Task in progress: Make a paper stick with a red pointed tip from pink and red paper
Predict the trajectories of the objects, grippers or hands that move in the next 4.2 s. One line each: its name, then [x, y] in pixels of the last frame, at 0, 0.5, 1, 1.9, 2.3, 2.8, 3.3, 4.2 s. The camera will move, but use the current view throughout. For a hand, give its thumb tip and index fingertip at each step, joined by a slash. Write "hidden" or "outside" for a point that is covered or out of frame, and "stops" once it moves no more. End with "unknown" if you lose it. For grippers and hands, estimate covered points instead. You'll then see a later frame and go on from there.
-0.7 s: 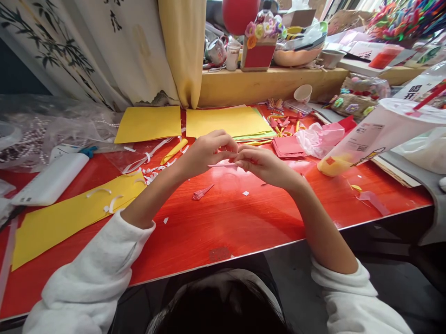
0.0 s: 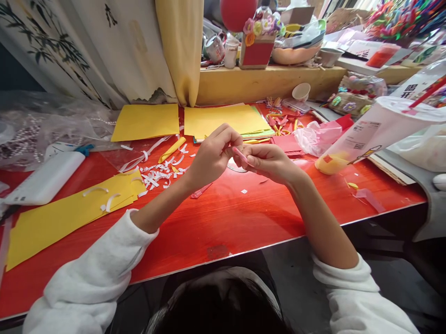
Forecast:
thin pink rolled paper stick: [240, 155] [248, 131] [230, 147] [216, 145] [213, 146] stops
thin roll of double-sided tape: [237, 161] [232, 143] [230, 154] [220, 169] stops
left hand: [234, 150]/[237, 155] [216, 102]/[213, 108] [222, 138]/[224, 138] [217, 153]/[220, 151] [219, 155]/[221, 153] [218, 156]/[222, 153] [216, 157]/[222, 153] [218, 158]/[219, 158]
right hand: [245, 159]/[249, 169] [252, 142]/[249, 153] [232, 152]/[232, 156] [227, 153]/[223, 156] [223, 155]/[220, 160] [221, 156]/[219, 162] [223, 154]/[219, 161] [220, 157]/[217, 164]

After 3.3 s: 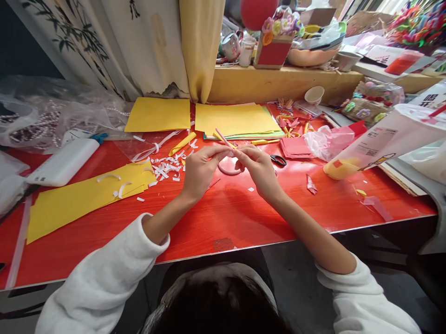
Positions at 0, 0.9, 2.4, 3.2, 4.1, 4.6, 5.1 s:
left hand: [229, 153]/[235, 149] [231, 153]/[231, 153] [227, 151]/[225, 150] [229, 158]/[228, 157] stops

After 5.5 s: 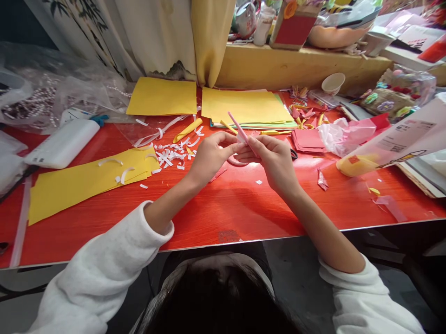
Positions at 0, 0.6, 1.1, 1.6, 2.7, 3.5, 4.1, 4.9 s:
right hand: [253, 135]/[243, 148] [248, 140]/[243, 150] [248, 139]/[244, 150] [247, 139]/[243, 152] [249, 139]/[243, 151] [247, 139]/[242, 150] stops

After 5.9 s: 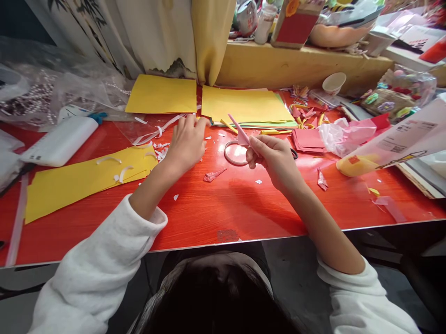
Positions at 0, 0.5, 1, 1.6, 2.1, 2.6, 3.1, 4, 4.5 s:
thin pink rolled paper stick: [240, 130] [237, 147] [237, 152] [234, 152] [231, 155] [231, 157] [231, 157] [231, 157] [233, 150]
left hand: [207, 137]/[208, 133] [226, 153]/[232, 138] [233, 152]/[230, 155] [234, 152]/[232, 155] [231, 155]/[231, 160] [233, 156]/[231, 163] [234, 158]/[232, 161] [232, 157]/[232, 159] [232, 146]/[231, 150]
right hand: [250, 136]/[248, 151] [242, 148]/[254, 159] [238, 146]/[246, 161] [238, 150]/[240, 160] [238, 154]/[239, 161] [238, 156]/[232, 151] [239, 155]/[232, 149] [237, 155]/[231, 151] [237, 147]/[241, 151]

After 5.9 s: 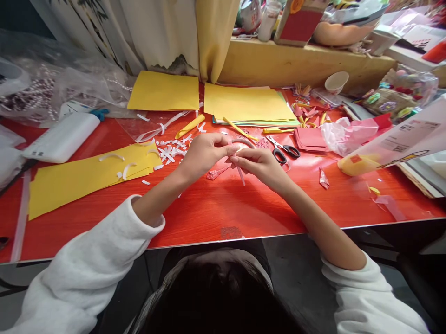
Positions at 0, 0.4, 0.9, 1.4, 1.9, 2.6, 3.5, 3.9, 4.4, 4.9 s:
short pink paper stick with folded red tip: [217, 173] [217, 173] [217, 173] [217, 173] [217, 173] [217, 173] [216, 144] stops
left hand: [238, 147]/[232, 156] [244, 152]/[235, 159] [234, 149]/[226, 154] [234, 149]/[226, 154] [232, 150]/[221, 153] [232, 136]/[220, 154] [224, 148]/[219, 139] [219, 142]/[213, 137] [220, 143]/[215, 138] [222, 143]/[218, 138]
right hand: [231, 158]/[230, 166] [231, 160]/[227, 168] [227, 161]/[230, 169] [228, 162]/[236, 166] [225, 168]/[232, 169] [229, 165]/[238, 167] [232, 161]/[238, 163] [230, 166]/[235, 167] stops

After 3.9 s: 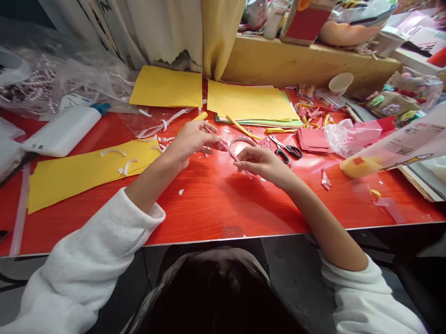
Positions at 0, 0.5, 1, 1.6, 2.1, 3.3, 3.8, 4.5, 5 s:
thin pink rolled paper stick: [242, 165] [240, 166] [240, 167] [240, 164] [239, 162] [238, 166] [238, 170] [237, 173] [237, 174]
left hand: [222, 140]/[217, 135] [223, 141]/[219, 135] [226, 141]/[222, 136] [226, 126]/[225, 131] [223, 132]/[220, 126] [228, 137]/[223, 132] [226, 137]/[222, 132] [226, 140]/[224, 134] [230, 143]/[227, 136]
right hand: [234, 164]/[238, 166] [233, 165]/[238, 168] [233, 166]/[239, 169] [234, 163]/[238, 165] [235, 162]/[238, 166] [232, 166]/[236, 168] [233, 170]/[229, 164] [229, 161]/[232, 172] [229, 161]/[231, 173]

